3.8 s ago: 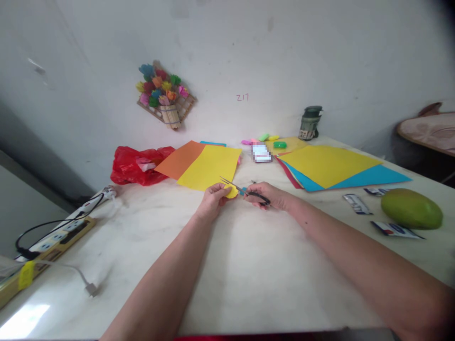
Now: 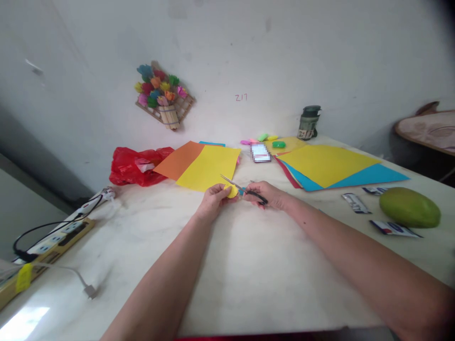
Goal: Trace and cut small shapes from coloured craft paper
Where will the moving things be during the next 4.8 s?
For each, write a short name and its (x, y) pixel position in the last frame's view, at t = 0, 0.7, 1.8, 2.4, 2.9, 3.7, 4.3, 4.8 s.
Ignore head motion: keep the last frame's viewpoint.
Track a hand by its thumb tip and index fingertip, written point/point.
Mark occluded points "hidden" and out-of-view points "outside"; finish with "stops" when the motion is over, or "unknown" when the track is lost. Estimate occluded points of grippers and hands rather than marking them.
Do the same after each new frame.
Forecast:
black-handled scissors: (246, 191) (251, 178) (250, 178) (247, 180) (246, 186) stops
left hand: (231, 189)/(230, 191) (239, 197)/(236, 198) (239, 196)/(239, 196) (240, 195)/(240, 198) (233, 188)/(232, 189) (230, 186)/(226, 190) stops
right hand: (243, 197)/(246, 198) (247, 190)/(246, 181) (246, 191)/(245, 182) (245, 194)/(243, 183) (242, 193)/(246, 195) (243, 194)/(250, 199) stops

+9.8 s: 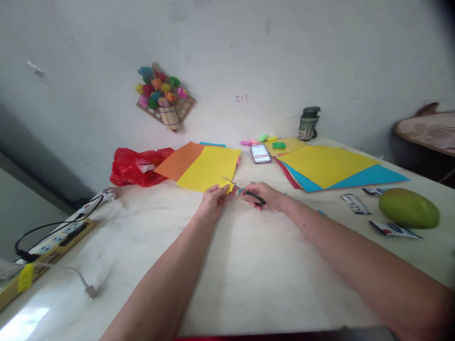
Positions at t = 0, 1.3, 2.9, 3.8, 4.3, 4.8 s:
right hand: (242, 197)/(243, 198) (243, 197)/(242, 199) (244, 199)/(242, 200) (243, 208)/(245, 201) (244, 200)/(242, 200) (245, 198)/(243, 200)

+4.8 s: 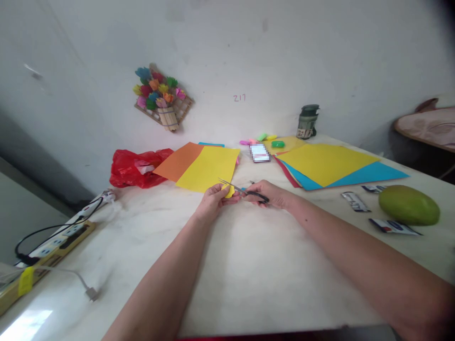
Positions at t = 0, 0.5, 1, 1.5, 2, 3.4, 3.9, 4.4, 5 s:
black-handled scissors: (246, 192) (246, 192) (246, 193) (245, 192) (245, 192) (245, 192) (245, 192) (249, 180) (249, 180)
small yellow paper shape with blue paper backing: (229, 191) (230, 192) (230, 192) (230, 192) (230, 192) (231, 192) (231, 192) (237, 196) (238, 195)
left hand: (230, 188)/(231, 191) (230, 189)/(232, 192) (231, 189)/(234, 193) (231, 189)/(232, 192) (231, 189)/(233, 192) (232, 190)/(233, 192) (231, 189)/(232, 193) (242, 198)/(239, 198) (241, 197)/(236, 197)
right hand: (244, 198)/(242, 200) (246, 198)/(241, 199) (245, 199)/(241, 200) (244, 199)/(243, 202) (244, 199)/(244, 202) (243, 199)/(242, 202) (243, 198)/(241, 199) (246, 193)/(244, 185) (245, 193)/(243, 184)

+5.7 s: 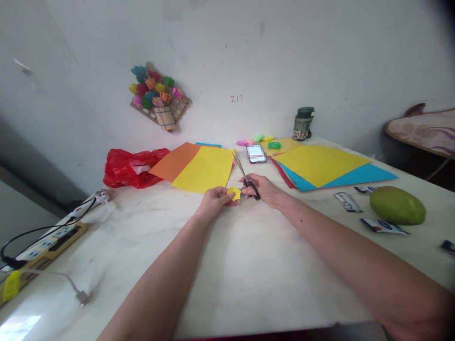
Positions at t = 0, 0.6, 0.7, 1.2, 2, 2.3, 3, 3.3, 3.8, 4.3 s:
black-handled scissors: (246, 179) (245, 180) (244, 182) (244, 190) (243, 191) stops
small yellow paper shape with blue paper backing: (235, 194) (232, 192) (231, 192) (229, 191) (227, 190) stops
left hand: (235, 194)/(230, 197) (233, 192)/(228, 195) (233, 192)/(228, 194) (230, 192)/(228, 193) (227, 189)/(224, 193) (226, 188)/(222, 193) stops
right hand: (243, 192)/(241, 183) (241, 193)/(239, 184) (242, 194)/(240, 187) (244, 196)/(246, 200) (243, 197)/(248, 201) (241, 198)/(243, 202) stops

